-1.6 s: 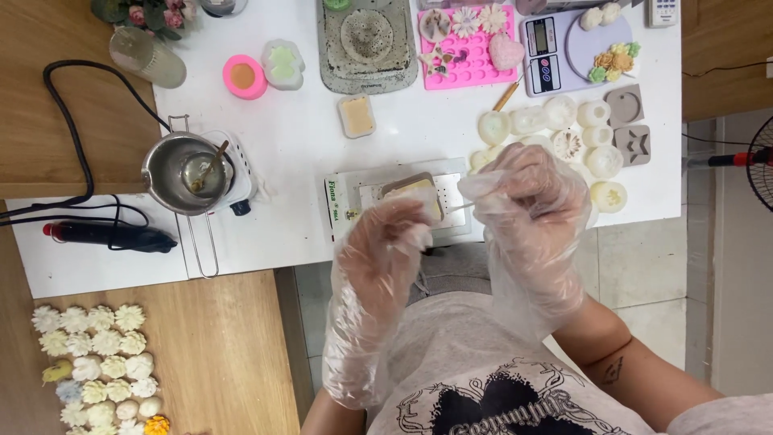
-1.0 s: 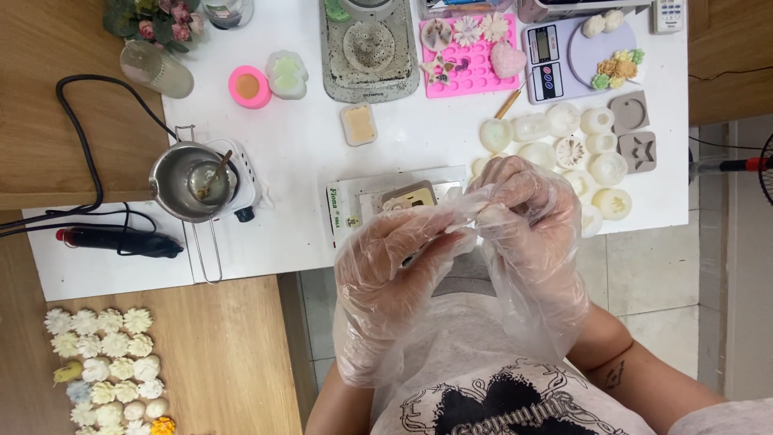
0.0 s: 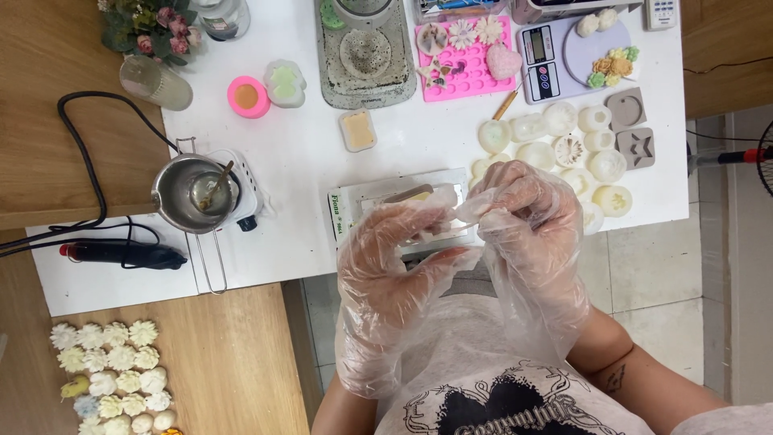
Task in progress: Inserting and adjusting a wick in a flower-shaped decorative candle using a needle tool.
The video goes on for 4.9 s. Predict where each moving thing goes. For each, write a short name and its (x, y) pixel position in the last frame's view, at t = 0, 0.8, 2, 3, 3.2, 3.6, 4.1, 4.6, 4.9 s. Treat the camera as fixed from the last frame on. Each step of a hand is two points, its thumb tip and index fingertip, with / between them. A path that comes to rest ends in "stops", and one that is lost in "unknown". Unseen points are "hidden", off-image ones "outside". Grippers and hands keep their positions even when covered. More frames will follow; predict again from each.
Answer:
white candle wick: (460, 228) (473, 227) (471, 222) (476, 186) (466, 186) (443, 191) (510, 189) (528, 175) (531, 171)
pale grey flower-shaped candle: hidden (398, 211) (398, 211) (398, 211) (394, 213) (384, 204) (521, 157) (580, 137) (586, 132)
left hand: (463, 253)/(445, 220) (467, 244)/(442, 229) (461, 241)/(446, 224) (411, 248)/(368, 192) (419, 237)/(382, 190) (411, 218)/(382, 184) (508, 211)/(446, 117) (528, 203)/(468, 105) (526, 195)/(472, 96)
right hand: (480, 219)/(493, 232) (495, 231)/(493, 232) (486, 223)/(494, 232) (505, 168)/(500, 170) (494, 168)/(490, 166) (465, 177)/(460, 176) (564, 183)/(565, 184) (561, 180)/(596, 186) (563, 175)/(599, 185)

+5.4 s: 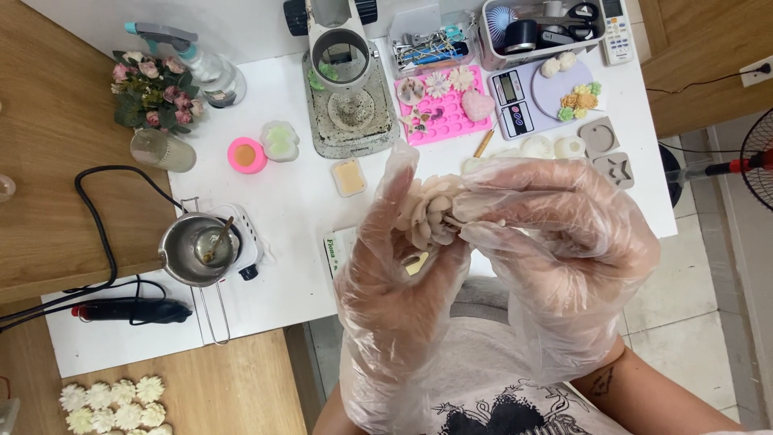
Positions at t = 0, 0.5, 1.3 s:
white candle wick: (453, 222) (460, 232) (495, 295)
pale grey flower-shaped candle: (431, 214) (427, 218) (468, 260)
left hand: (460, 243)/(395, 167) (453, 243)/(402, 177) (456, 274)/(410, 196)
right hand: (470, 229)/(493, 214) (487, 257)/(510, 192) (491, 147)/(493, 137)

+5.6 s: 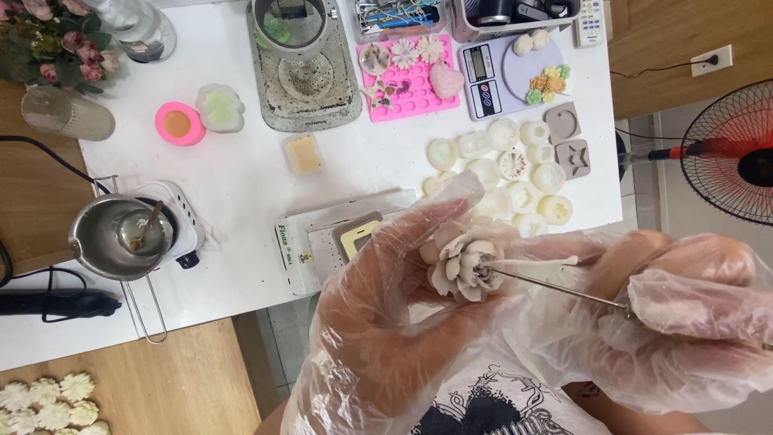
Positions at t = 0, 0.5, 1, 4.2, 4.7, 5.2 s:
white candle wick: hidden (519, 260) (545, 251) hidden hidden hidden
pale grey flower-shaped candle: hidden (459, 252) (485, 246) hidden hidden hidden
needle tool with wooden handle: (634, 308) (605, 322) (638, 299) (646, 303) (614, 313) (699, 315)
right hand: (582, 251)/(632, 294) (620, 384)/(643, 366) (586, 286)/(596, 291) (670, 306)/(649, 309) (644, 259)/(643, 286) (570, 320)/(641, 282)

